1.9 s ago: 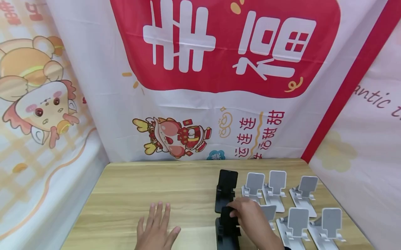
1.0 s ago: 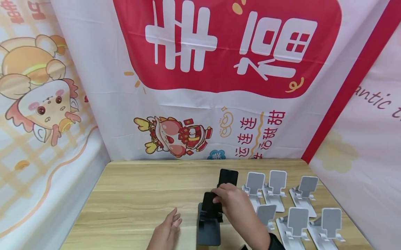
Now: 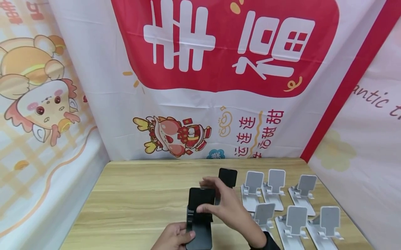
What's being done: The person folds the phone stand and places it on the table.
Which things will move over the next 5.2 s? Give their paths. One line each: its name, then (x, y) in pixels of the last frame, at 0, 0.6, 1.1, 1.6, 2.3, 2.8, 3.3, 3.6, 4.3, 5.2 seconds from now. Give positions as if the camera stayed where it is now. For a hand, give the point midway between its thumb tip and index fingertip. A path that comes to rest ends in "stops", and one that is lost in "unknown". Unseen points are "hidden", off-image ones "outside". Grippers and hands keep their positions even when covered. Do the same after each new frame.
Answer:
black phone stand: (200, 219) (199, 220) (202, 221) (198, 219) (194, 218) (188, 204) (185, 204) (187, 208) stops
left hand: (195, 230) (194, 229) (195, 230) (191, 227) (188, 220) (182, 206) (178, 206) (180, 209) (178, 207) (177, 203)
right hand: (195, 193) (192, 204) (193, 199) (197, 192) (194, 196) (183, 218) (190, 197) (192, 198) (192, 203) (192, 205)

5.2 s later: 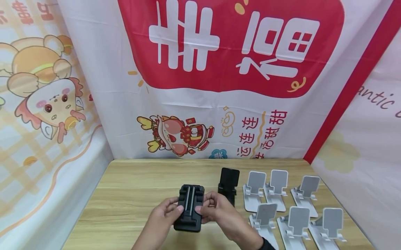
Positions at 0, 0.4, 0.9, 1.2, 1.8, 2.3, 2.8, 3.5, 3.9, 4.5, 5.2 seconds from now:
black phone stand: (189, 208) (188, 204) (141, 190) (123, 197) (120, 204) (115, 208) stops
white phone stand: (264, 225) (264, 225) (264, 225) (260, 227) (260, 223) (242, 215) (202, 222) (191, 212) (193, 214) (192, 220) (189, 226)
left hand: (180, 201) (186, 208) (138, 196) (119, 202) (116, 211) (147, 188) (199, 219) (196, 217) (196, 217) (197, 219) (192, 215)
right hand: (194, 203) (192, 205) (229, 200) (251, 208) (260, 208) (245, 196) (213, 195) (200, 192) (200, 193) (201, 191) (197, 207)

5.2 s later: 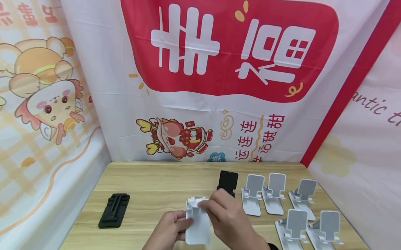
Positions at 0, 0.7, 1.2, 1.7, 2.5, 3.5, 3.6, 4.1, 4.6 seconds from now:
white phone stand: (197, 221) (192, 207) (196, 212) (197, 214) (196, 212) (168, 205) (159, 203) (142, 205) (142, 205)
left hand: (191, 217) (183, 205) (185, 209) (187, 207) (192, 206) (166, 210) (156, 207) (139, 210) (140, 212)
right hand: (197, 209) (195, 206) (199, 203) (199, 204) (199, 208) (220, 206) (232, 205) (278, 214) (285, 216)

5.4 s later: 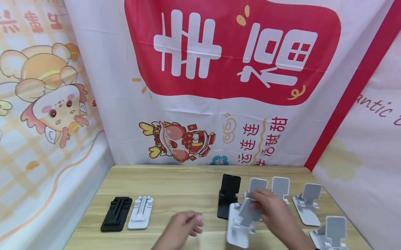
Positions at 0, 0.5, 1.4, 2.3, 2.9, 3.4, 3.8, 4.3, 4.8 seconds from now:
white phone stand: (242, 223) (217, 226) (217, 221) (210, 224) (200, 208) (205, 212) (205, 213) (202, 215) (201, 209)
left hand: (198, 214) (208, 232) (207, 227) (202, 223) (192, 210) (196, 213) (193, 209) (193, 211) (200, 213)
right hand: (245, 203) (219, 205) (212, 201) (206, 210) (195, 223) (208, 205) (207, 206) (206, 210) (203, 210)

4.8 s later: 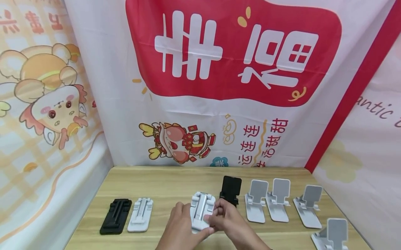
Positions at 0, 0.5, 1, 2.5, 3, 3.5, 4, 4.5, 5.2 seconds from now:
white phone stand: (202, 211) (200, 211) (173, 208) (169, 211) stops
white phone stand: (333, 236) (333, 236) (333, 236) (327, 234) (306, 230) (239, 226) (220, 226) (217, 221) (214, 223)
left hand: (201, 216) (196, 219) (172, 217) (167, 209) (186, 206) (214, 227) (208, 231) (208, 225) (205, 226)
right hand: (204, 212) (203, 215) (223, 219) (323, 227) (303, 213) (241, 205) (217, 201) (212, 205) (213, 196)

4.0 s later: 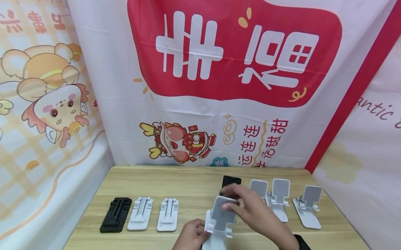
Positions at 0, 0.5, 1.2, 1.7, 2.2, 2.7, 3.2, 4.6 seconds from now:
white phone stand: (219, 225) (216, 220) (213, 222) (210, 224) (198, 212) (202, 214) (203, 215) (200, 209)
left hand: (208, 230) (207, 225) (205, 225) (200, 222) (188, 210) (192, 212) (191, 211) (198, 214)
right hand: (217, 201) (211, 204) (213, 196) (210, 202) (191, 234) (207, 206) (206, 209) (204, 212)

